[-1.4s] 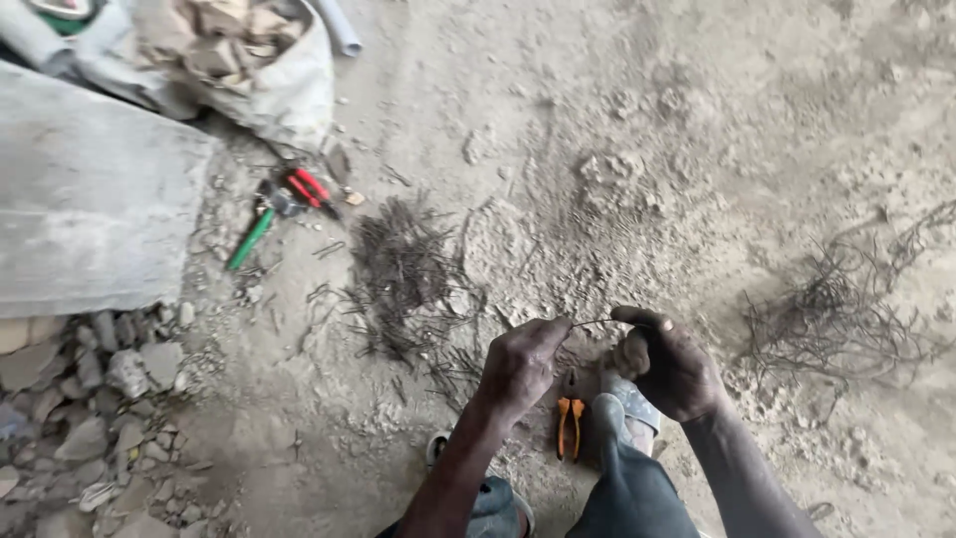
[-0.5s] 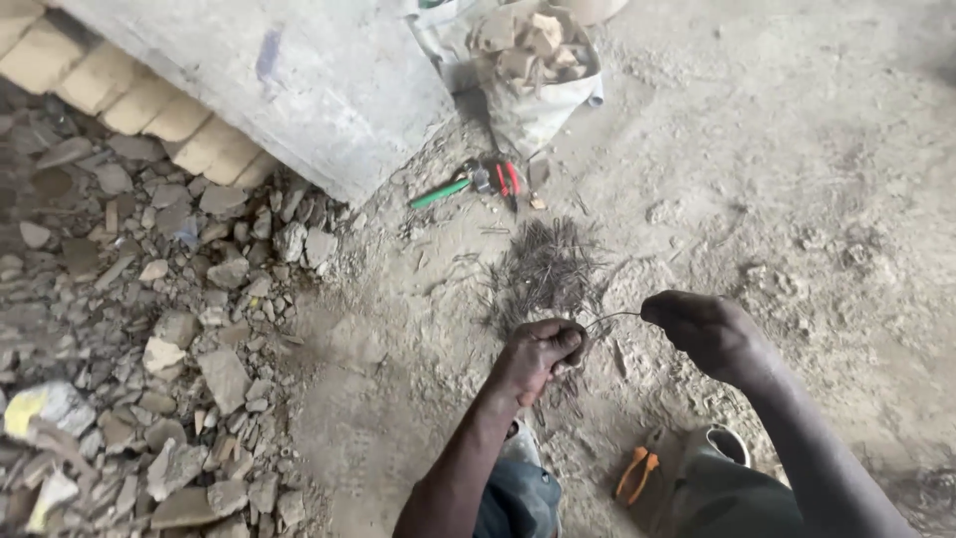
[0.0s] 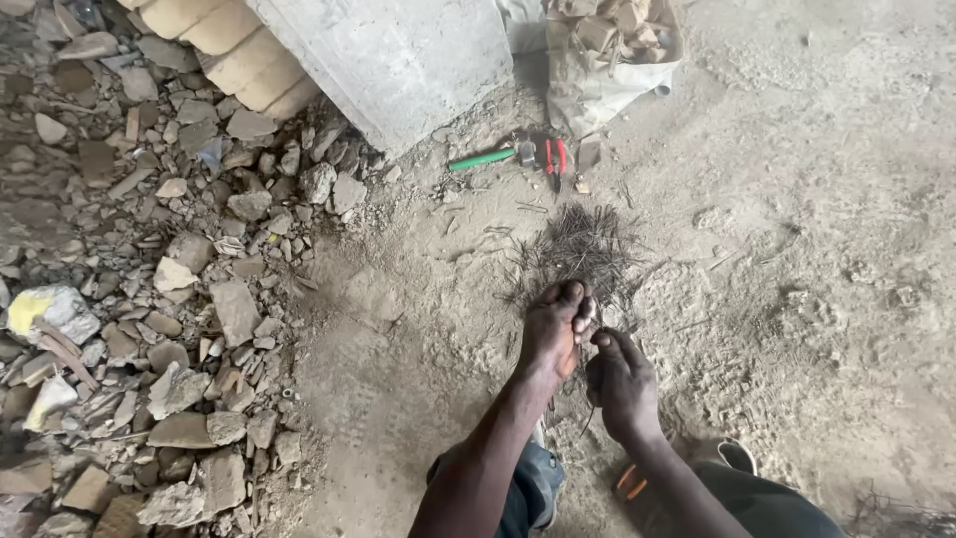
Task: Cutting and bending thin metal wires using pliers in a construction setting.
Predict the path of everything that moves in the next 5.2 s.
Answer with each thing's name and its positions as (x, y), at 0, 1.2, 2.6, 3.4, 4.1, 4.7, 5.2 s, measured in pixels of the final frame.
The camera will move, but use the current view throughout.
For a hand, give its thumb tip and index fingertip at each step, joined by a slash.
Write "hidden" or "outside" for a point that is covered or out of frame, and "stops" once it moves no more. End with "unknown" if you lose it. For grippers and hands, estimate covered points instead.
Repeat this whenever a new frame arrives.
thin dark metal wire: (600, 332) (621, 378) (673, 341) (658, 305) (641, 302) (627, 295) (608, 296)
left hand: (579, 286)/(590, 291) (665, 357)/(661, 359) (665, 363)/(681, 352) (619, 330)/(626, 328) (566, 314)/(581, 310) (548, 302)/(557, 308) (552, 283)/(553, 279)
right hand: (608, 340)/(589, 337) (679, 316)/(648, 323) (718, 266)/(667, 324) (701, 274)/(686, 306) (702, 286)/(692, 307) (700, 291)/(682, 309) (666, 312)/(650, 323)

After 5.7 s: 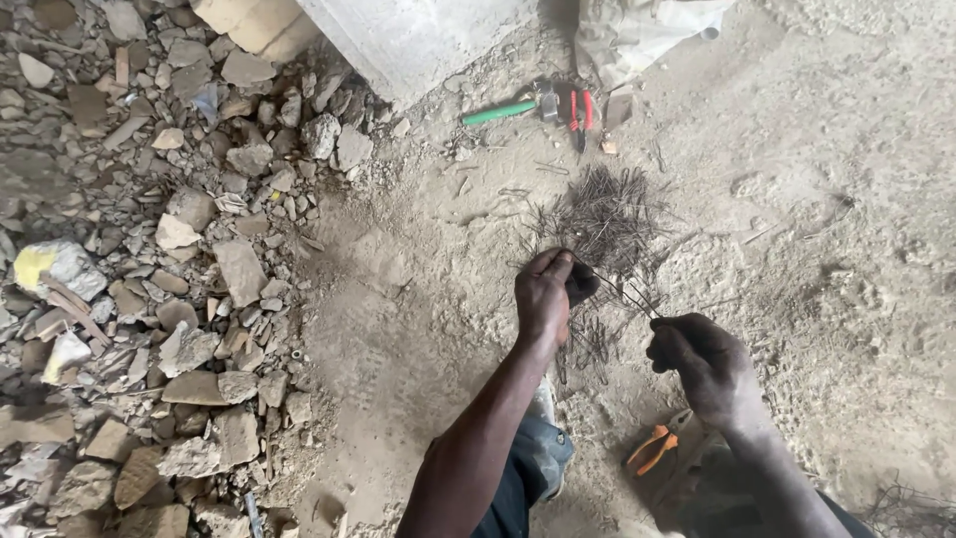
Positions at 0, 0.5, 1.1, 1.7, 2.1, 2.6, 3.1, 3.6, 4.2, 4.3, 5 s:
thin dark metal wire: (620, 291) (618, 301) (628, 291) (649, 293) (648, 290) (636, 288) (651, 286) (657, 288) (647, 286) (650, 285) (638, 277)
left hand: (564, 254)/(571, 252) (561, 257)/(563, 257) (572, 253)/(582, 244) (587, 266)/(598, 255) (588, 259)/(597, 249) (577, 251)/(582, 245) (598, 260)/(605, 246) (601, 260)/(605, 247) (594, 252)/(601, 242) (592, 251)/(598, 242) (588, 250)/(589, 244)
right hand: (658, 333)/(646, 336) (647, 339)/(636, 336) (674, 328)/(657, 329) (705, 323)/(685, 329) (702, 321)/(685, 327) (686, 326)/(677, 331) (699, 322)/(689, 326) (701, 318)/(689, 320) (759, 280)/(684, 295) (767, 278)/(689, 293) (709, 298)/(669, 284)

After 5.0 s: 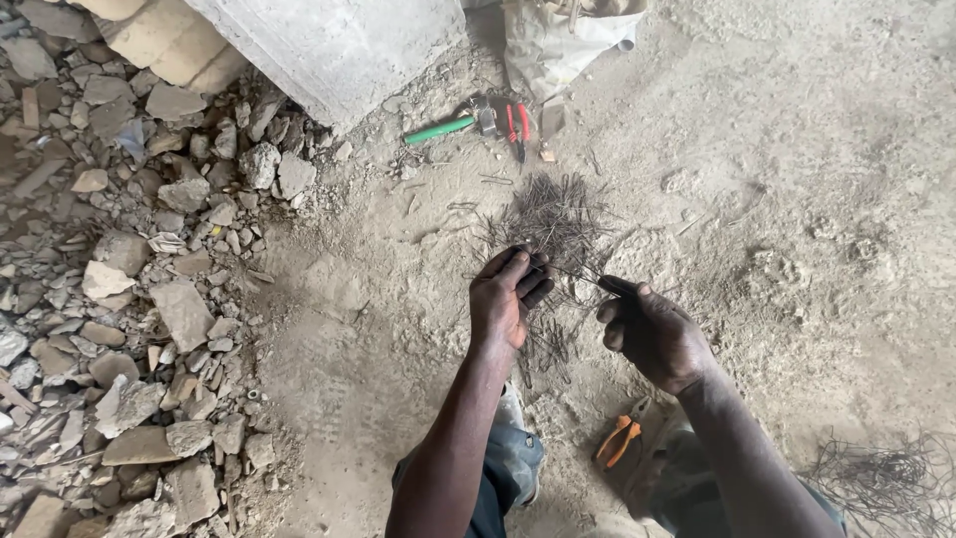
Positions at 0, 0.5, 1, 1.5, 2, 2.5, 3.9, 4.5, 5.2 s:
orange-handled pliers: (623, 433) (623, 433) (626, 428) (628, 424) (610, 328) (593, 300) (591, 287) (591, 285) (585, 281)
thin dark metal wire: (577, 275) (581, 275) (617, 259) (652, 287) (646, 234) (621, 241) (608, 238) (608, 238) (600, 242)
left hand: (527, 254)/(528, 248) (517, 247)/(531, 244) (646, 423)/(629, 407) (631, 441)/(628, 422) (606, 357)/(599, 326) (582, 342)/(574, 306) (587, 323)/(581, 293) (608, 330)/(592, 297) (597, 346)/(591, 325)
right hand: (641, 288)/(606, 279) (631, 292)/(608, 279) (659, 288)/(632, 278) (718, 315)/(688, 308) (694, 264)/(668, 247) (662, 248)/(641, 246) (650, 254)/(635, 249) (650, 252)/(633, 249) (648, 253)/(626, 248)

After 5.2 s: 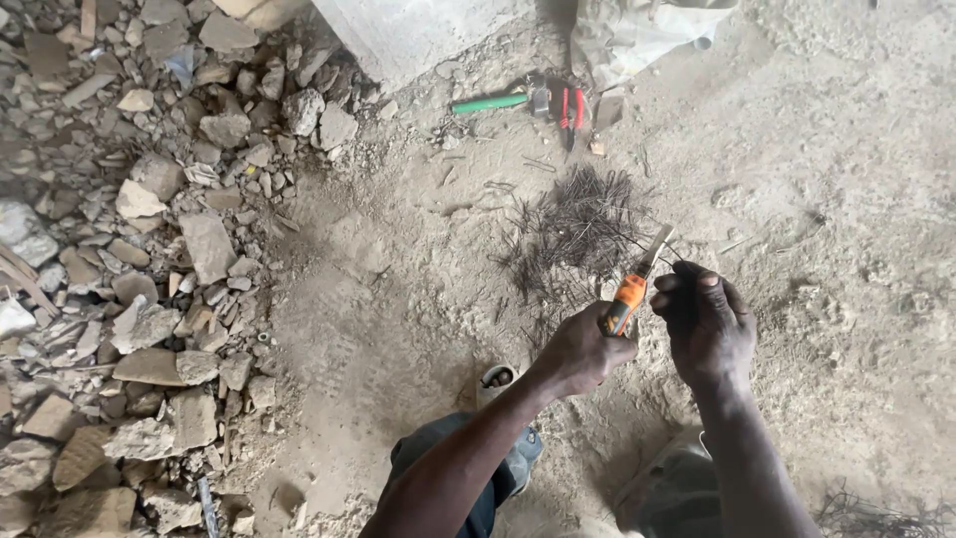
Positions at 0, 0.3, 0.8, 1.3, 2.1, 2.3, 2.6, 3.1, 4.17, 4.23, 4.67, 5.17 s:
orange-handled pliers: (630, 290) (623, 290) (610, 291) (608, 300) (605, 300) (612, 300) (610, 295) (561, 261) (577, 429) (579, 429) (587, 428) (595, 427)
thin dark metal wire: (653, 251) (645, 252) (623, 248) (622, 253) (618, 250) (618, 252) (613, 251) (631, 255) hidden hidden hidden hidden
left hand: (627, 358)/(624, 336) (623, 358)/(617, 332) (612, 353)/(612, 330) (611, 354)/(614, 336) (611, 356)/(614, 331) (617, 355)/(618, 332) (620, 344)/(615, 327) (581, 310)/(570, 291) (555, 451)/(568, 421) unknown
right hand: (704, 272)/(680, 263) (696, 273)/(672, 263) (680, 272)/(657, 263) (669, 268)/(650, 260) (669, 271)/(652, 262) (672, 270)/(655, 263) (665, 267)/(646, 262) (667, 265)/(640, 263) (792, 499)/(778, 490) (785, 526)/(784, 528) outside outside

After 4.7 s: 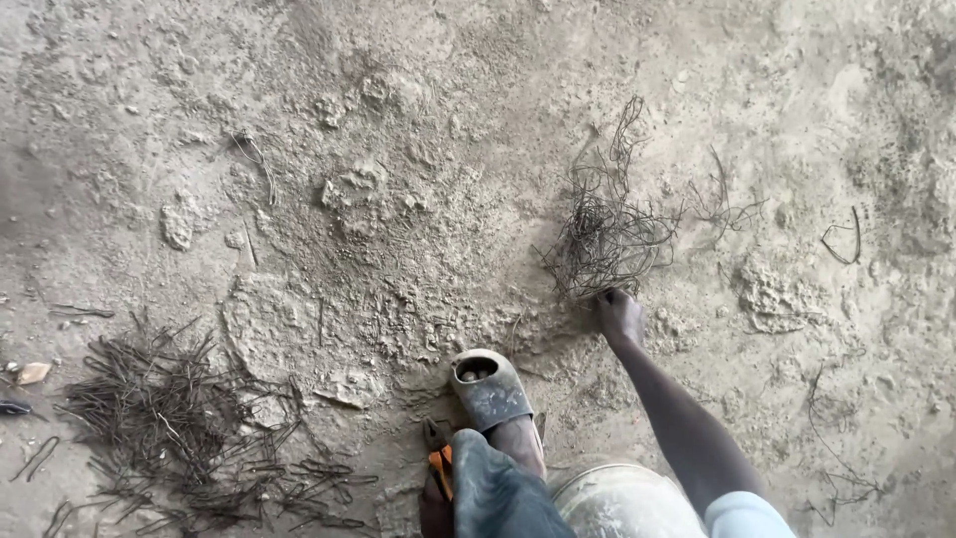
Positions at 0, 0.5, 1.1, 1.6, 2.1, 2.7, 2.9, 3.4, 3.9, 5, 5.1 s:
orange-handled pliers: (422, 480) (428, 455) (433, 470) stops
thin dark metal wire: (606, 287) (633, 331) (639, 389) (542, 435) outside outside outside outside outside outside outside
right hand: (592, 295)/(596, 298) (622, 350)/(637, 363) (650, 419)/(634, 415) (604, 467)/(577, 448) outside outside outside outside outside outside outside

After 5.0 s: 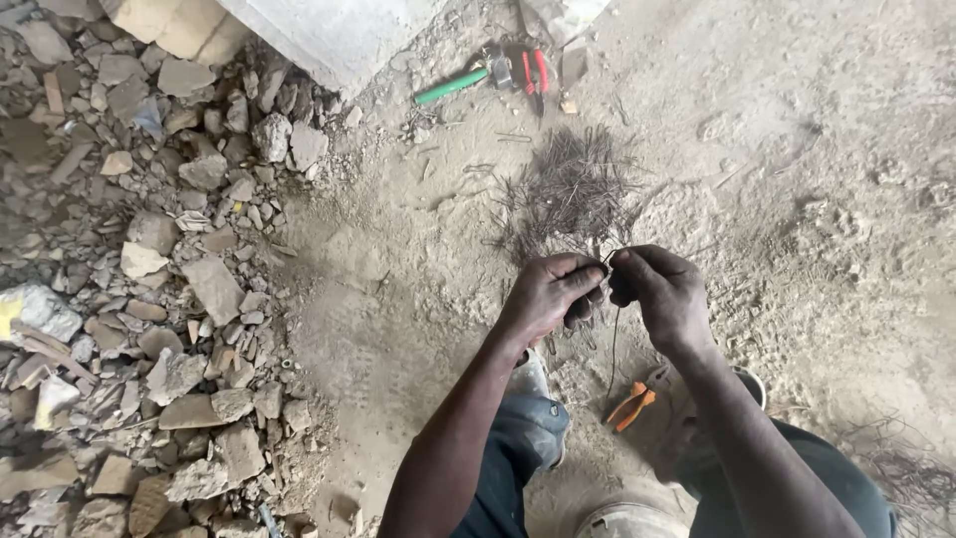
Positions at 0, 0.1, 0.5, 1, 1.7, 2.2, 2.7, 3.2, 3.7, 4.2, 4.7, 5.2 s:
thin dark metal wire: (615, 306) (622, 306) (629, 317) (649, 339) (634, 348) (657, 311) (635, 296) (615, 283) (594, 268) (589, 263) (586, 258) (577, 253)
left hand: (602, 272)/(607, 271) (599, 277)/(608, 274) (605, 279)/(620, 277) (664, 314)/(660, 318) (656, 299)/(666, 316) (656, 298)/(664, 319) (658, 295)/(663, 317) (601, 287)/(604, 278) (564, 276)/(561, 271) (554, 267)/(552, 261) (521, 266)/(537, 251) (516, 257)/(531, 249)
right hand: (617, 252)/(612, 258) (623, 249)/(616, 258) (619, 242)/(607, 282) (678, 249)/(648, 283) (661, 221)/(617, 256) (687, 225)/(637, 281) (711, 217)/(648, 271) (629, 272)/(627, 270) (632, 272)/(626, 268) (624, 270)/(619, 269) (633, 266)/(628, 264) (622, 273)/(615, 269)

